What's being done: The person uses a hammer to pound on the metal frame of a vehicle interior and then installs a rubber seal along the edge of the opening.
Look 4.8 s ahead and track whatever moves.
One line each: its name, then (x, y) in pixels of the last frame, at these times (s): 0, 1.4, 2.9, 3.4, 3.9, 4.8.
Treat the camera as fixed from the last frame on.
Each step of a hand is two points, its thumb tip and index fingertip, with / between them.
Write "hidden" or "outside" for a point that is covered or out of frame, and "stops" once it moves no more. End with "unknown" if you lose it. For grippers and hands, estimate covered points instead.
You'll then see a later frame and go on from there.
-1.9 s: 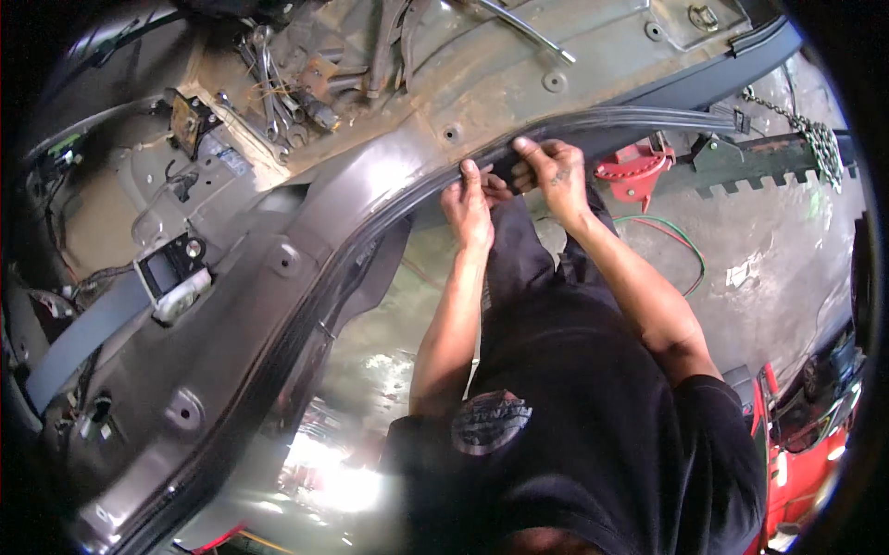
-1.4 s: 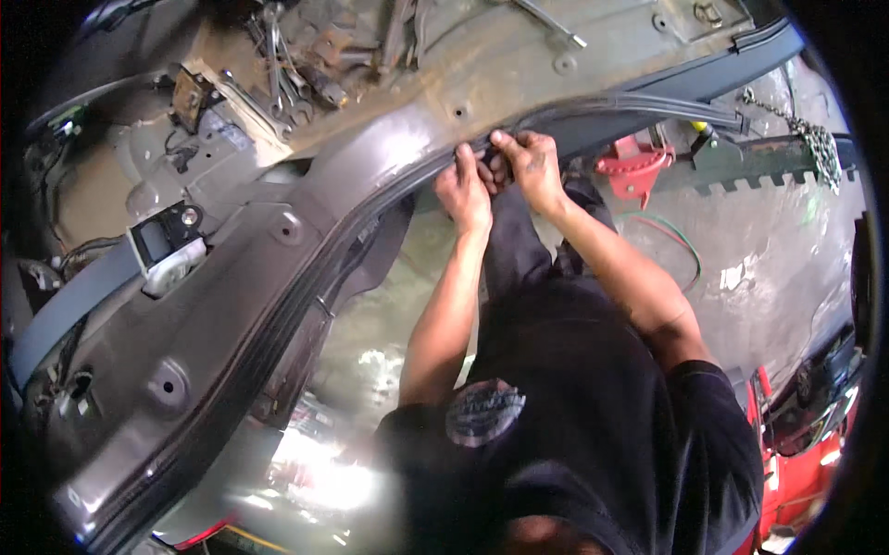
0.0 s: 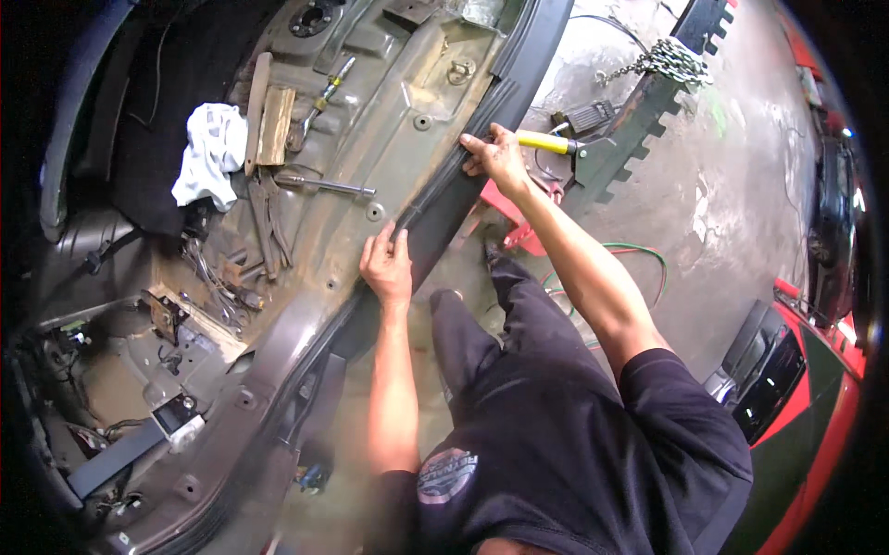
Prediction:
black rubber weatherstrip seal: (424, 201) (434, 194) (435, 191) (444, 175) stops
left hand: (402, 236)/(392, 224) (412, 230)/(396, 215) (413, 230)/(399, 218) (434, 210)/(421, 193) (439, 210)/(422, 198) (434, 209)/(416, 198)
right hand: (461, 141)/(486, 129) (479, 116)/(481, 134) (484, 84)/(494, 95) (484, 85)/(487, 97) (488, 87)/(493, 100) (476, 95)/(485, 113)

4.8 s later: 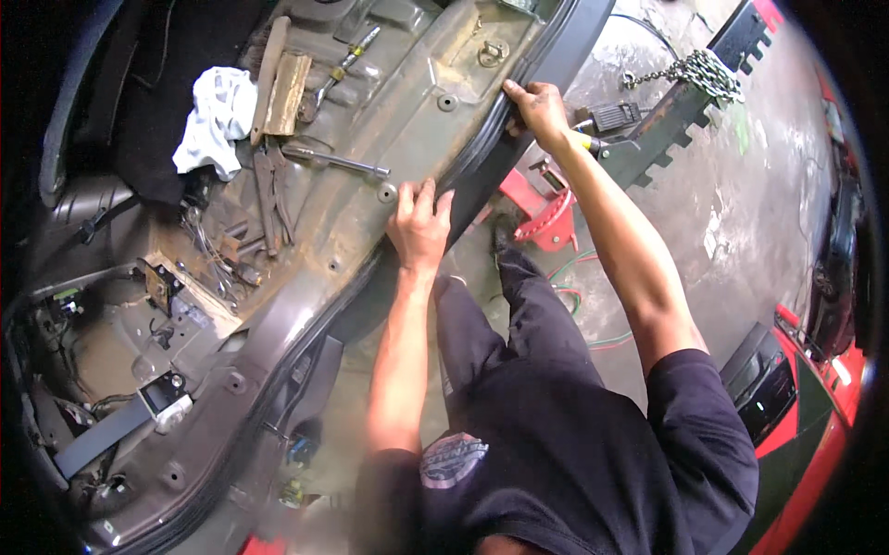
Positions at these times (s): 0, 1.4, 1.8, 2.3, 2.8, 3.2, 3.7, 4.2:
black rubber weatherstrip seal: (463, 162) (459, 159) (450, 167) (429, 193) (483, 127) (489, 104) (498, 97) (502, 82)
left hand: (450, 194)/(432, 181) (450, 180)/(446, 160) (440, 191)/(427, 176) (425, 210)/(415, 194) (476, 145)/(477, 122) (489, 113)/(478, 81) (495, 104)/(492, 75) (494, 98)/(490, 73)
right hand: (507, 80)/(514, 99) (470, 132)/(479, 151) (464, 149)/(470, 168) (435, 174)/(447, 201) (491, 105)/(500, 123) (498, 90)/(500, 112) (505, 83)/(503, 102) (518, 61)/(517, 78)

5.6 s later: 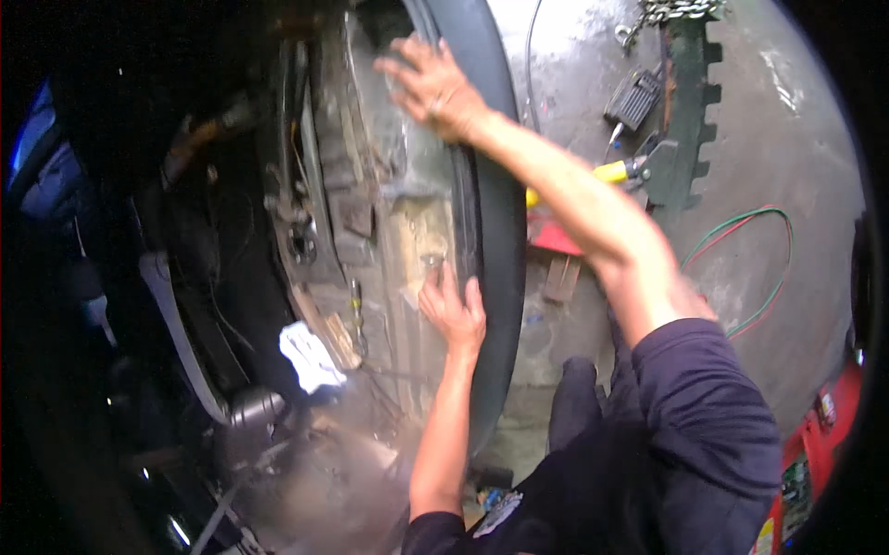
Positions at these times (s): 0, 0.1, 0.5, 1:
black rubber weatherstrip seal: (467, 243) (462, 251) (456, 263) (456, 263)
left hand: (469, 279)/(441, 263) (465, 281)/(438, 265) (465, 290)/(434, 275) (543, 432)/(542, 424)
right hand: (395, 95)/(383, 63) (384, 100)/(386, 61) (606, 311)/(605, 289) (702, 352)/(700, 347)

